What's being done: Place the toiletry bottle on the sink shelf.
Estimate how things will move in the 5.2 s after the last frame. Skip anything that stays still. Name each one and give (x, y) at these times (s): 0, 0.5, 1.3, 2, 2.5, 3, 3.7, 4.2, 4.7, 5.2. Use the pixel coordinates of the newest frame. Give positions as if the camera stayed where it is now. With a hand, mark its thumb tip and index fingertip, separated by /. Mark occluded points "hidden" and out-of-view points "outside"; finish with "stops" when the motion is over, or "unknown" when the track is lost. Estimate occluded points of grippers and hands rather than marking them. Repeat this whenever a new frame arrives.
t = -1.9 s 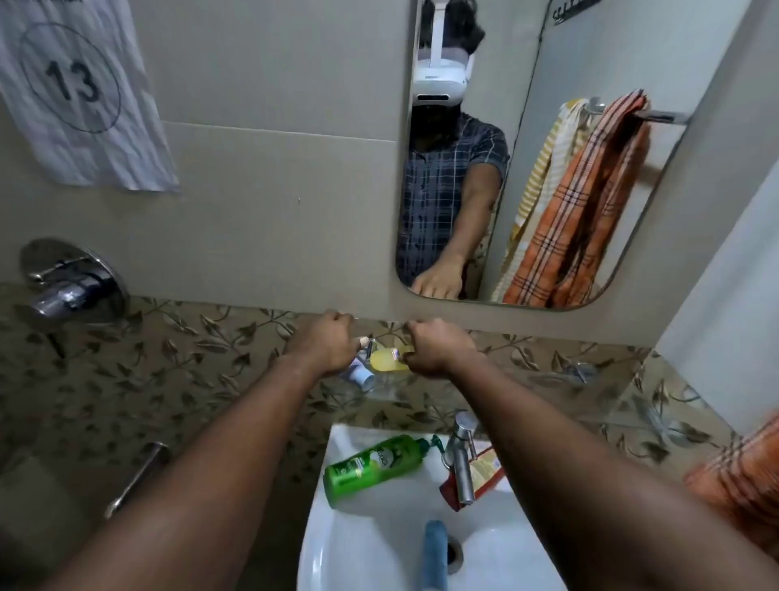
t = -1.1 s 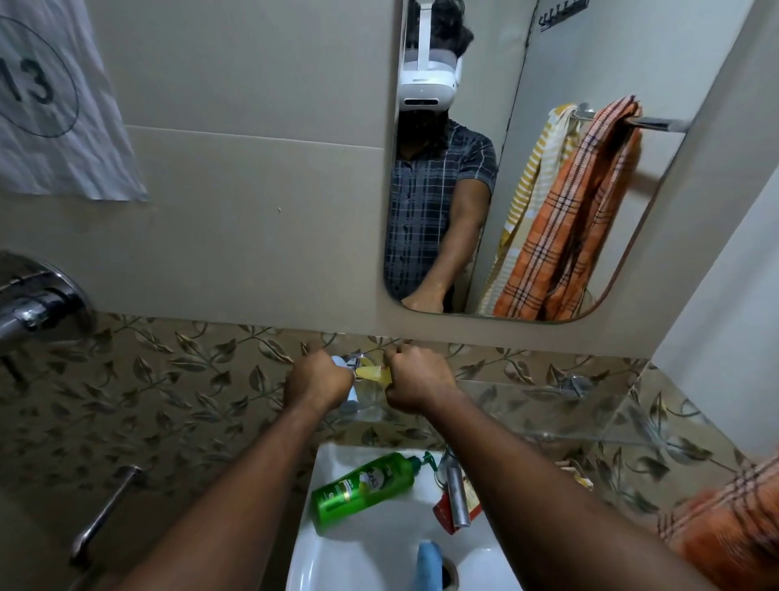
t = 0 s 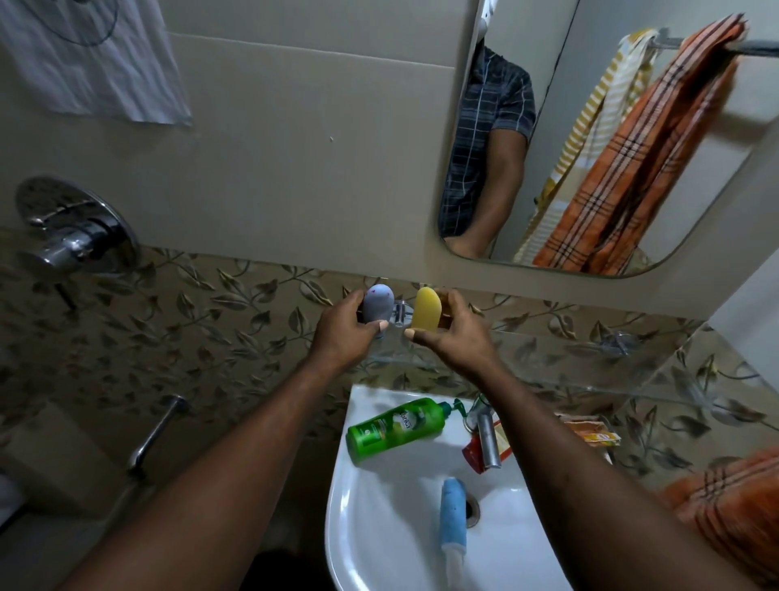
lavender squeeze bottle: (379, 306) (377, 308) (376, 310) (371, 310) (366, 310) stops
yellow squeeze bottle: (426, 312) (425, 315) (419, 314) (414, 318) (405, 315) stops
green pump bottle: (397, 426) (397, 426) (397, 426) (397, 426) (397, 426) (397, 426) (408, 428) (404, 457) (462, 369) (466, 291)
left hand: (382, 325)/(375, 299) (379, 326)/(376, 301) (377, 328)/(372, 298) (373, 332)/(365, 299) (367, 333)/(360, 302) (352, 345)/(335, 303) (386, 443)/(374, 430) (381, 510)/(383, 467) (436, 410)/(446, 373) (443, 363)/(442, 338)
right hand: (407, 332)/(429, 299) (434, 344)/(425, 284) (397, 336)/(423, 311) (398, 350)/(415, 323) (391, 343)/(406, 321) (407, 352)/(429, 327) (382, 431)/(380, 440) (378, 493)/(392, 473) (441, 396)/(463, 368) (449, 312)/(471, 283)

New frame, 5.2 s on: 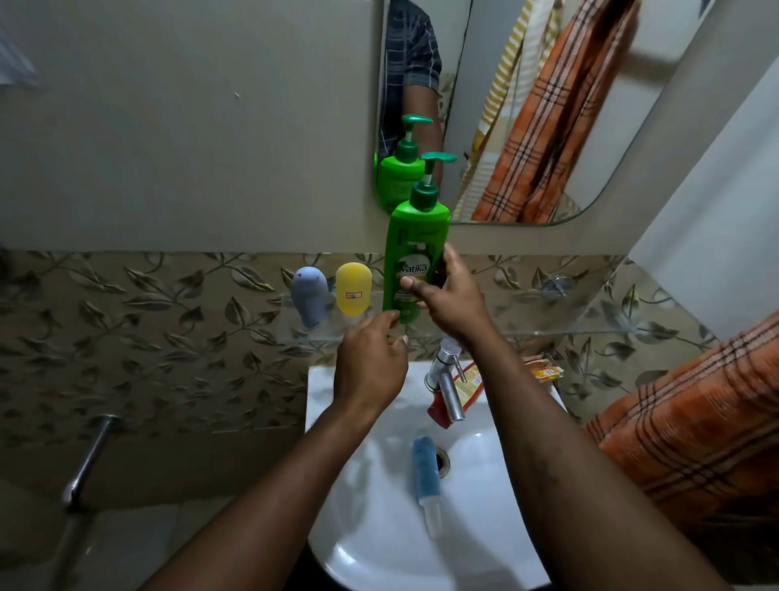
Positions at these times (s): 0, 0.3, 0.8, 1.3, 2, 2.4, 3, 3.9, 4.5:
blue bottle with white pump: (426, 474) (426, 474) (426, 474) (426, 468) (434, 479) (487, 388) (545, 277) (551, 264) (551, 264)
red conditioner bottle: (461, 392) (461, 392) (461, 392) (461, 392) (461, 392) (461, 392) (461, 392) (461, 392) (476, 380)
left hand: (400, 334)/(395, 308) (399, 336)/(394, 316) (405, 330)/(406, 310) (411, 472)/(420, 459) (423, 498)/(441, 457) (493, 412)/(488, 369) (546, 289)/(547, 253) (517, 305)/(511, 294) (462, 384)/(472, 368)
right hand: (399, 280)/(417, 247) (398, 279)/(417, 245) (434, 313)/(446, 292) (426, 486)/(436, 481) (456, 472)/(461, 480) (495, 372)/(510, 371) (544, 284)/(560, 270) (530, 337)/(535, 337) (459, 396)/(463, 412)

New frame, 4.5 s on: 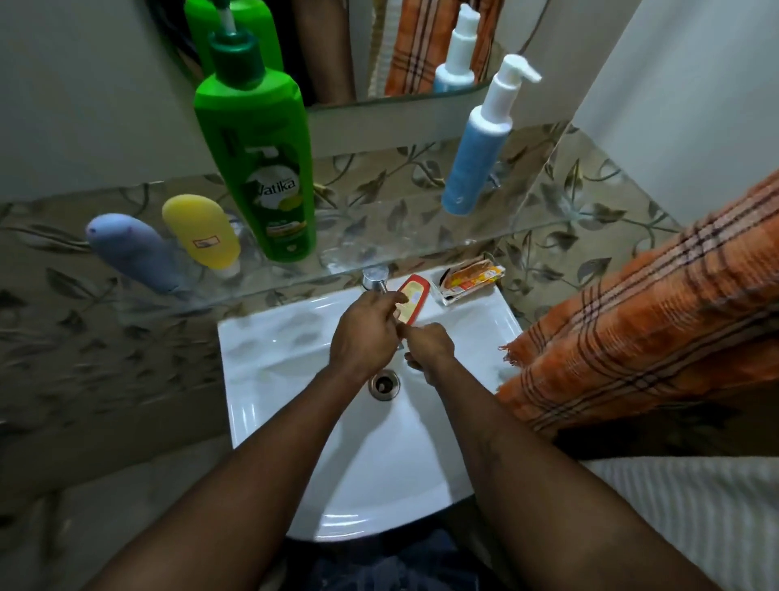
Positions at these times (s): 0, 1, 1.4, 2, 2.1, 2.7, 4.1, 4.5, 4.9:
red conditioner bottle: (408, 305) (449, 309) (456, 279) (536, 177) (537, 174) (532, 159) (533, 147) (542, 147) (544, 149)
left hand: (391, 314)/(401, 293) (472, 334)/(448, 319) (457, 282)/(464, 269) (521, 185)/(518, 123) (519, 195)/(516, 138) (496, 200)/(491, 194) (483, 203)/(457, 156) (480, 207)/(454, 161) (483, 207)/(451, 164)
right hand: (394, 322)/(401, 336) (449, 343)/(458, 334) (469, 310)/(494, 291) (548, 164)/(560, 126) (566, 160)/(577, 127) (511, 198)/(538, 165) (489, 192)/(544, 145) (492, 193)/(545, 153) (496, 192)/(551, 147)

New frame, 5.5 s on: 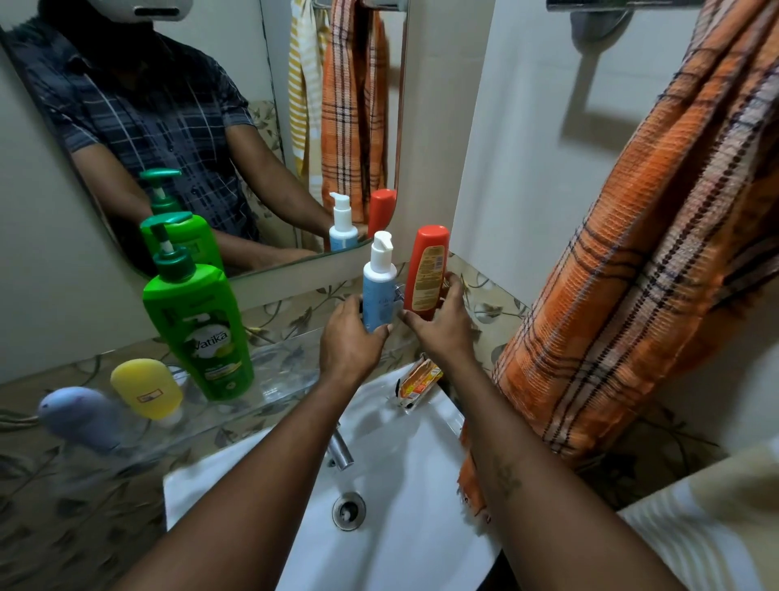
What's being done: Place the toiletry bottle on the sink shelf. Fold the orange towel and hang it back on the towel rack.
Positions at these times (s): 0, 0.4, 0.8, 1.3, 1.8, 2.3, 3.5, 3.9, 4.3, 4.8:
orange plaid towel: (645, 262) (645, 262) (645, 262) (645, 262) (632, 308) (687, 360) outside outside outside outside
left hand: (391, 324)/(361, 296) (396, 329)/(368, 301) (395, 332)/(353, 289) (394, 331)/(373, 307) (639, 288)/(602, 243) (734, 307)/(698, 272) outside outside outside outside
right hand: (398, 310)/(446, 273) (403, 312)/(444, 277) (411, 307)/(460, 270) (430, 332)/(443, 301) (698, 274)/(775, 249) (683, 446)/(721, 439) outside outside outside outside

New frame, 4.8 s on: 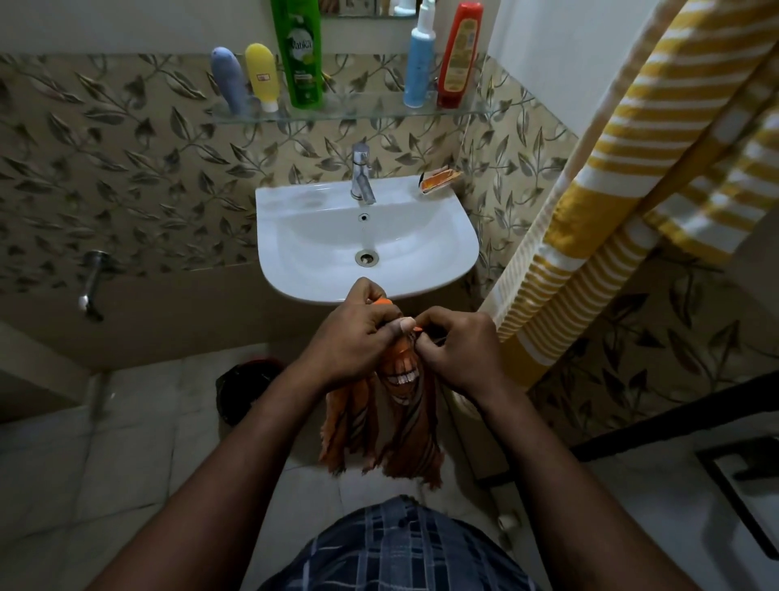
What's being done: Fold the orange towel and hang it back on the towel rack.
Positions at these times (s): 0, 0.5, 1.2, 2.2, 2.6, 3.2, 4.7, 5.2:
orange plaid towel: (392, 396) (410, 375) (401, 403) (409, 381) (410, 382) (416, 383) (434, 384) (413, 387)
left hand: (411, 318)/(401, 335) (414, 303)/(416, 309) (430, 313)/(410, 327) (422, 312)/(431, 265) (420, 285)/(420, 290) (415, 290)/(408, 301) (414, 317)/(403, 324) (434, 312)/(426, 310)
right hand: (419, 333)/(412, 324) (429, 289)/(425, 281) (435, 328)/(448, 320) (461, 304)/(462, 304) (459, 331)/(469, 335) (474, 317)/(484, 322) (493, 276)/(497, 279) (456, 305)/(452, 302)

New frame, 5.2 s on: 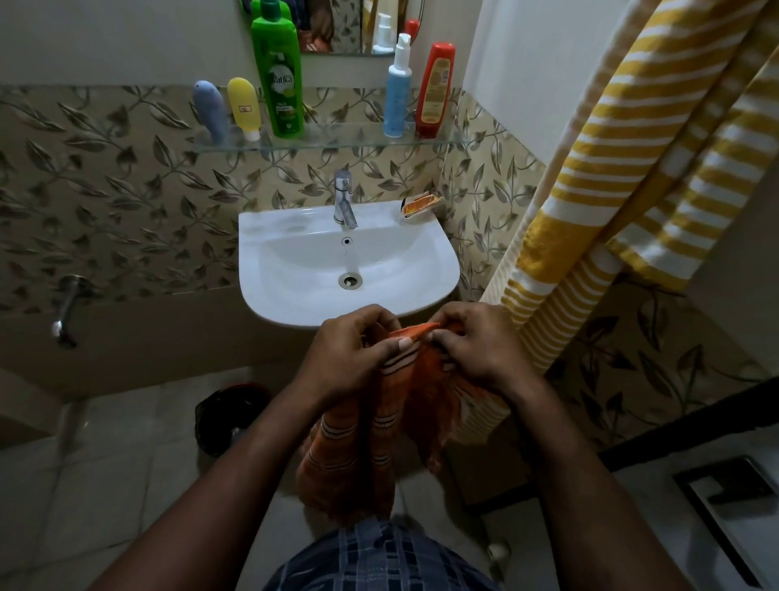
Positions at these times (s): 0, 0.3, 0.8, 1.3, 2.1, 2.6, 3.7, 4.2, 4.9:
orange plaid towel: (389, 414) (410, 412) (426, 408) (416, 411) (405, 422) (399, 420) (398, 412) (379, 427) (389, 394)
left hand: (406, 339)/(398, 337) (384, 334)/(381, 339) (394, 362)/(385, 365) (383, 392)/(389, 391) (384, 341)/(381, 344) (382, 375)/(385, 360) (353, 348)/(357, 345) (382, 337)/(385, 340) (347, 338)/(345, 352)
right hand: (430, 331)/(426, 327) (478, 318)/(478, 295) (515, 297)/(507, 290) (495, 300)/(497, 285) (450, 328)/(445, 316) (431, 331)/(426, 325) (430, 291)/(439, 294) (392, 355)/(389, 350) (426, 344)/(428, 309)

